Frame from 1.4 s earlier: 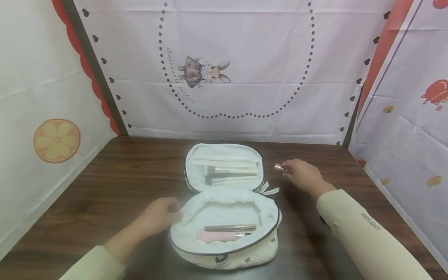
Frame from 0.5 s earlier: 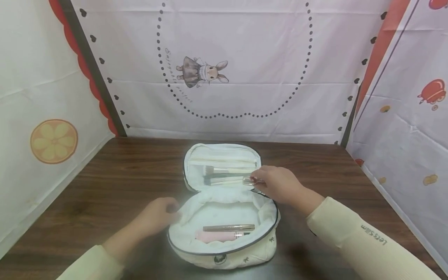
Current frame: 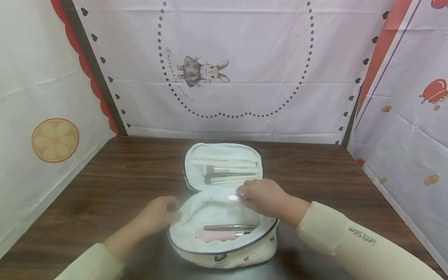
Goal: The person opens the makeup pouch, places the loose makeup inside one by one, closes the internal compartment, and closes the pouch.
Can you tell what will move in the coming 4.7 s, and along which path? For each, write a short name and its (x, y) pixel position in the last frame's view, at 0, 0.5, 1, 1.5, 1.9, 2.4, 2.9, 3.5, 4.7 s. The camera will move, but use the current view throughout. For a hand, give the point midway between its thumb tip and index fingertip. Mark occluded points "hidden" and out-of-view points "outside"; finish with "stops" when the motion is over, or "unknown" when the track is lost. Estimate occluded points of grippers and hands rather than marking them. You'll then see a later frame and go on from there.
shiny silver lipstick tube: (239, 198) (232, 210) (227, 216) (226, 218) (226, 221) (230, 221) stops
left hand: (178, 214) (178, 213) (178, 214) (178, 214) (177, 214) (177, 214) (177, 213) (181, 196) (213, 164)
right hand: (239, 202) (232, 213) (228, 220) (227, 223) (229, 223) (231, 217) (247, 194) (261, 178) (260, 176)

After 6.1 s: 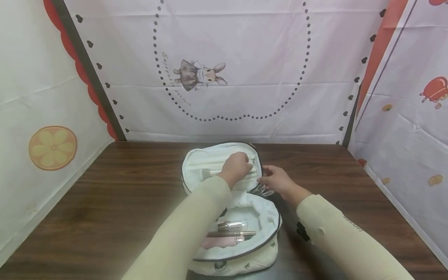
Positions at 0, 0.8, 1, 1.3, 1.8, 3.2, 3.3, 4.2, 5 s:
left hand: (246, 165) (248, 163) (248, 162) (247, 160) (246, 161) (231, 165) (229, 165) (214, 166) (204, 166)

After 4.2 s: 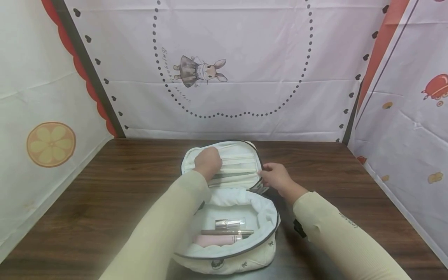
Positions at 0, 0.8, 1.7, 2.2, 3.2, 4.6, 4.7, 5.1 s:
left hand: (215, 163) (204, 163) (186, 163) (182, 164) (179, 163) (183, 172) stops

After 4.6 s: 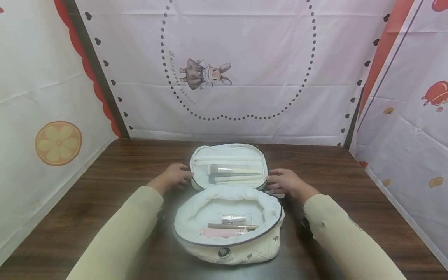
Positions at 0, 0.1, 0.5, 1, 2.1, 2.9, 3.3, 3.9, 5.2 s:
cream makeup pouch with brown handle: (229, 211) (229, 211) (229, 211) (229, 210) (229, 204) (230, 197) (230, 195) (229, 198) (229, 206)
left hand: (187, 172) (187, 173) (187, 174) (187, 173) (188, 167) (188, 162) (187, 161) (185, 165) (178, 187)
right hand: (266, 176) (266, 177) (265, 177) (264, 176) (265, 172) (266, 167) (267, 164) (266, 166) (270, 181)

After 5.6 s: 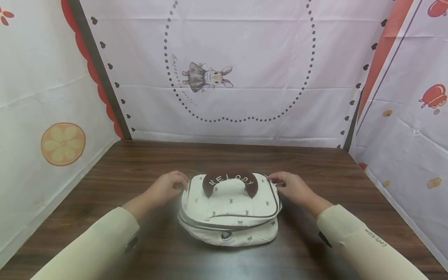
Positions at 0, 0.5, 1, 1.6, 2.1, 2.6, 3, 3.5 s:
left hand: (180, 191) (180, 192) (192, 176) (221, 171) (232, 176) (238, 179) stops
right hand: (272, 183) (271, 186) (267, 177) (260, 180) (257, 181) (256, 182) (254, 184) (253, 185)

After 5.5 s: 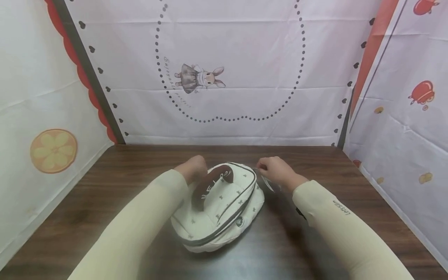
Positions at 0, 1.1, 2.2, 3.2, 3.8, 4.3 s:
cream makeup pouch with brown handle: (218, 207) (219, 213) (229, 203) (224, 197) (225, 199) (227, 201)
left hand: (199, 175) (238, 169) (210, 160) (184, 175) (207, 159) (226, 167)

